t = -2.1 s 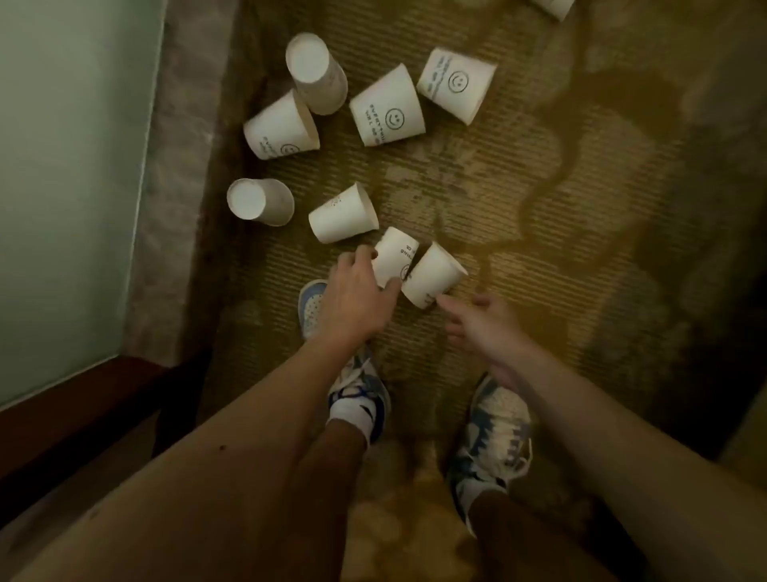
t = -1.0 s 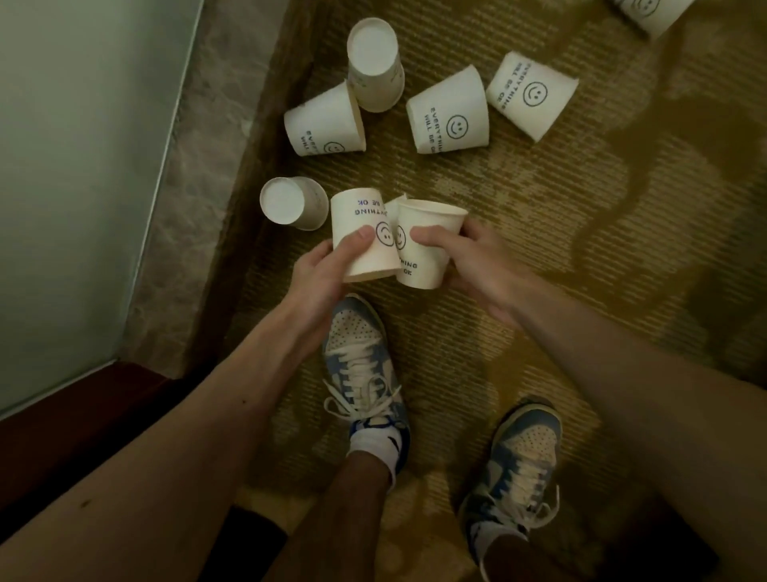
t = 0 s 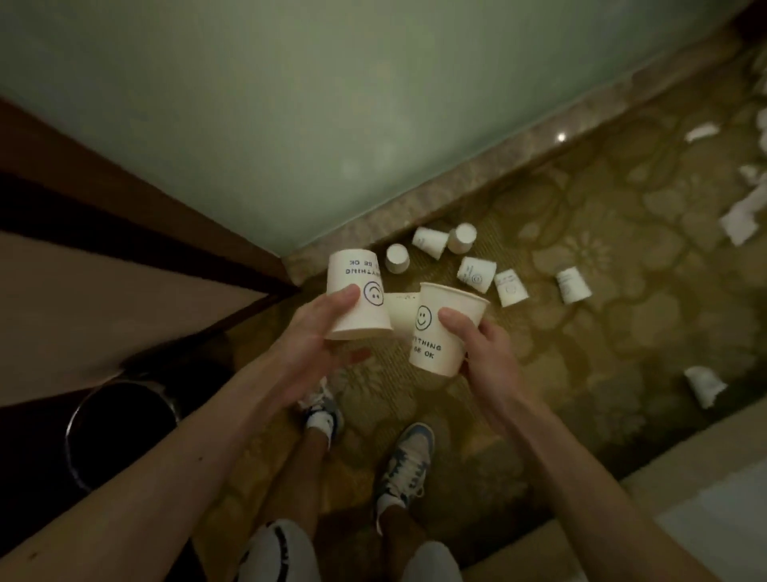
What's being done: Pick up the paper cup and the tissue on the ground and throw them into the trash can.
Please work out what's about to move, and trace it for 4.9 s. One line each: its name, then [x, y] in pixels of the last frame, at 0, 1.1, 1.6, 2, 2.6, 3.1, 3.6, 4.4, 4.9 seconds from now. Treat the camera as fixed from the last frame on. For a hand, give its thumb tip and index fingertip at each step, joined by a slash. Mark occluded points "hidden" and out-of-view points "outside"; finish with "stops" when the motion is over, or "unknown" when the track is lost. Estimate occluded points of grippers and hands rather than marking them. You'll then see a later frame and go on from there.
white smiley paper cup: [357, 294] [69, 493] [72, 447] [72, 447] hidden hidden hidden hidden hidden
white smiley paper cup: [445, 328] [104, 483] [84, 493] [52, 495] hidden hidden hidden hidden hidden
white smiley paper cup: [403, 312] [110, 494] [96, 476] [71, 474] hidden hidden hidden hidden hidden
white smiley paper cup: [476, 274] [476, 274] [476, 274] [476, 274] [476, 274] [476, 274] [476, 274] [474, 285] [454, 243]
white smiley paper cup: [511, 288] [511, 288] [511, 288] [511, 288] [511, 288] [511, 288] [511, 288] [499, 284] [501, 240]
left hand: [360, 296]/[370, 302] [35, 483]/[93, 494] [42, 494]/[49, 495] [58, 496]/[61, 486] [84, 538]/[45, 561] [489, 364]/[476, 356] [489, 294]/[491, 272] [470, 296]/[477, 265] [467, 248]/[458, 237]
right hand: [437, 312]/[436, 307] [81, 478]/[113, 472] [61, 489]/[99, 481] [57, 486]/[82, 502] [146, 560]/[175, 524] [509, 407]/[523, 380] [513, 313]/[529, 312] [487, 294]/[503, 286] [495, 245]/[490, 240]

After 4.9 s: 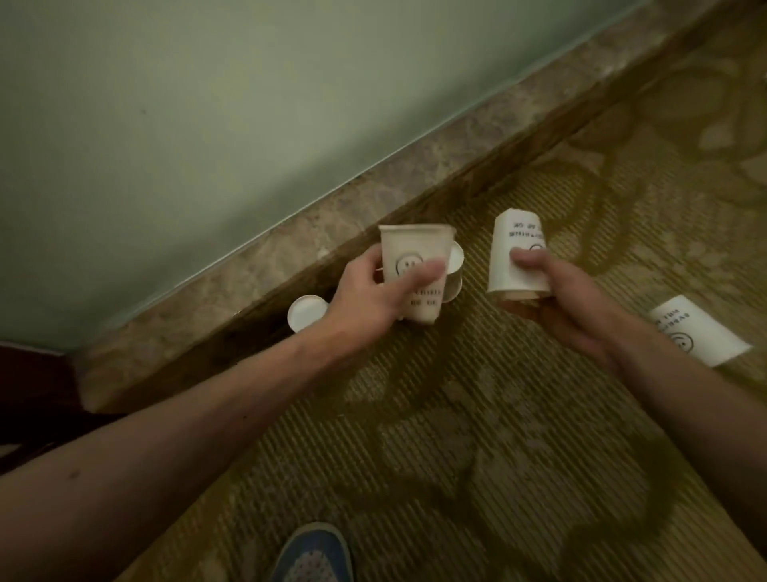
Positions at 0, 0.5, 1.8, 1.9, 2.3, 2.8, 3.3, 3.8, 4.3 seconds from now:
white smiley paper cup: [416, 270] [431, 241] hidden hidden outside hidden hidden hidden hidden
white smiley paper cup: [519, 254] [485, 239] hidden hidden outside hidden hidden hidden hidden
white smiley paper cup: [453, 270] [443, 291] hidden outside hidden hidden hidden hidden hidden
white smiley paper cup: [376, 283] [376, 283] [376, 283] [376, 283] [376, 283] [376, 283] [376, 283] [377, 288] [404, 307]
white paper cup with cartoon face: [308, 314] [308, 314] [308, 314] [308, 314] [308, 314] [308, 314] [308, 314] [327, 304] [364, 342]
left hand: [442, 267]/[423, 255] [456, 228]/[435, 237] unknown
right hand: [508, 260]/[495, 258] [471, 235]/[458, 234] unknown

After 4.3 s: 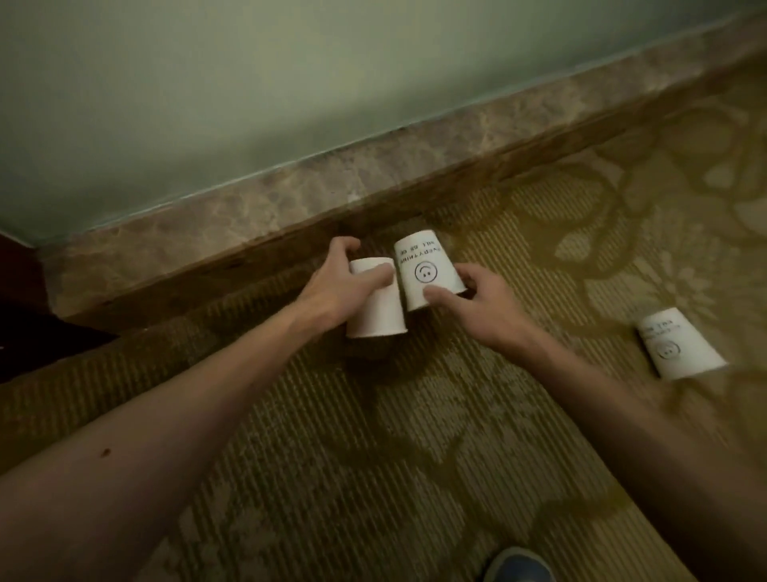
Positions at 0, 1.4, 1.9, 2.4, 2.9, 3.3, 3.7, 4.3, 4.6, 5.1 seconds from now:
white smiley paper cup: [428, 269] [617, 332] [678, 318] [633, 196] hidden hidden hidden hidden hidden hidden
white paper cup with cartoon face: [375, 299] [552, 387] [605, 402] [505, 311] hidden hidden outside hidden hidden hidden
white smiley paper cup: [677, 344] [683, 346] [675, 397] [689, 313] hidden hidden outside hidden hidden hidden
left hand: [389, 269]/[365, 246] [613, 322]/[593, 337] [673, 324]/[641, 342] [624, 214]/[589, 257] unknown
right hand: [426, 286]/[440, 268] [670, 361]/[707, 338] [690, 399]/[687, 381] [687, 340]/[697, 217] unknown

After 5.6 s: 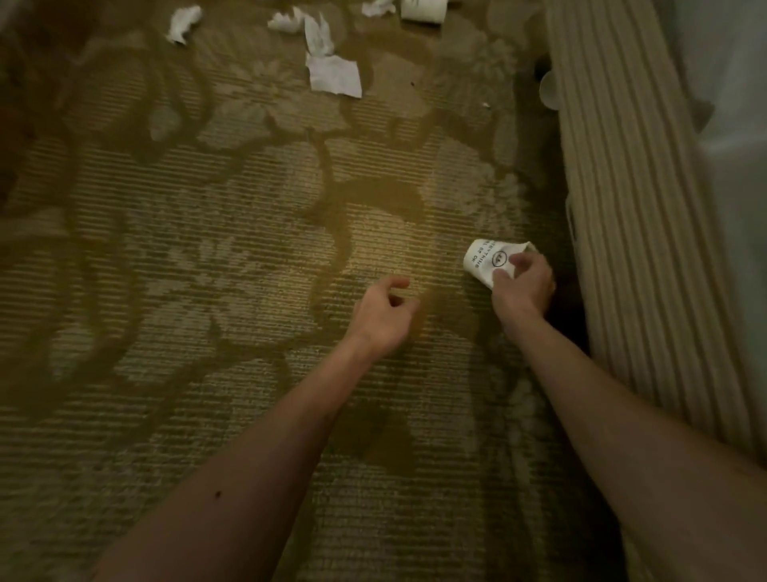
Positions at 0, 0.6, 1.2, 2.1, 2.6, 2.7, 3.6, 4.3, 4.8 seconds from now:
crushed white paper cup: [496, 262] [217, 340] hidden outside outside outside [351, 4] [338, 11] outside
square white tissue: [334, 76] [334, 76] [334, 76] [334, 76] [334, 76] [334, 76] [332, 40] [304, 48] [217, 12]
crumpled white tissue strip: [318, 35] [318, 35] [318, 35] [318, 35] [318, 35] [318, 35] [318, 35] [293, 44] hidden
small crumpled white tissue: [286, 20] [286, 20] [286, 20] [286, 20] [286, 20] [286, 20] [286, 20] [257, 21] hidden
left hand: [416, 296]/[410, 279] [193, 311]/[209, 301] unknown
right hand: [499, 272]/[508, 255] [229, 329]/[276, 304] unknown

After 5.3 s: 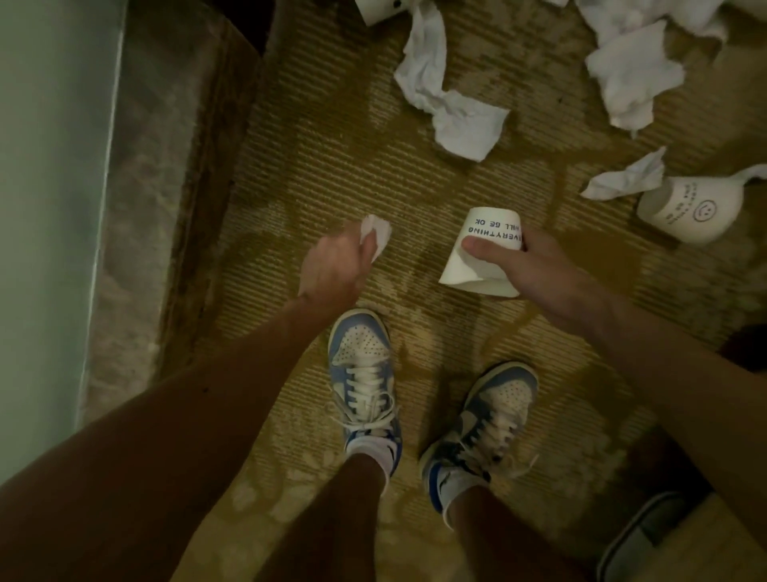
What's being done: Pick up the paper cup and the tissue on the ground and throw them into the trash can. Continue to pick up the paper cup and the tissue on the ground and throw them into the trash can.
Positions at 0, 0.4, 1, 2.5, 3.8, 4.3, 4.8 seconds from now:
crushed white paper cup: [484, 252] [763, 77] hidden hidden outside stops
square white tissue: [375, 235] hidden hidden hidden outside hidden hidden

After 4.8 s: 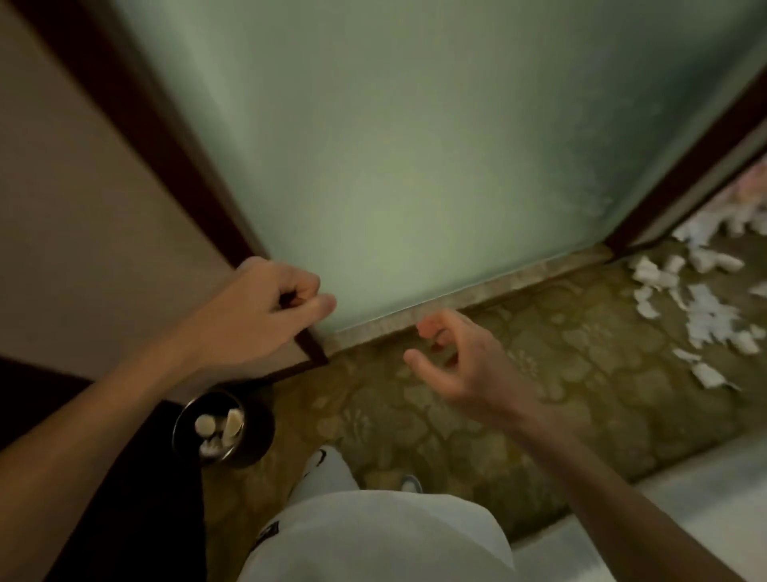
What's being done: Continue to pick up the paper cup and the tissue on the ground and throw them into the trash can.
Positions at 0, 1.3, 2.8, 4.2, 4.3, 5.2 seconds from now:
white smiley paper cup with tissue scrap: [707, 376] [707, 376] [707, 376] [738, 341] stops
small pointed white tissue: [686, 355] [686, 355] [686, 355] [693, 322] [693, 332] hidden
left hand: [335, 295]/[286, 314] outside/[755, 264] [709, 351]/[711, 352] [707, 332]/[706, 327] [699, 343]/[703, 337] [704, 320]/[701, 315]
right hand: [404, 355]/[415, 336] outside [720, 366]/[732, 369] [746, 335]/[731, 337] [748, 338]/[730, 341] [750, 340]/[730, 342]

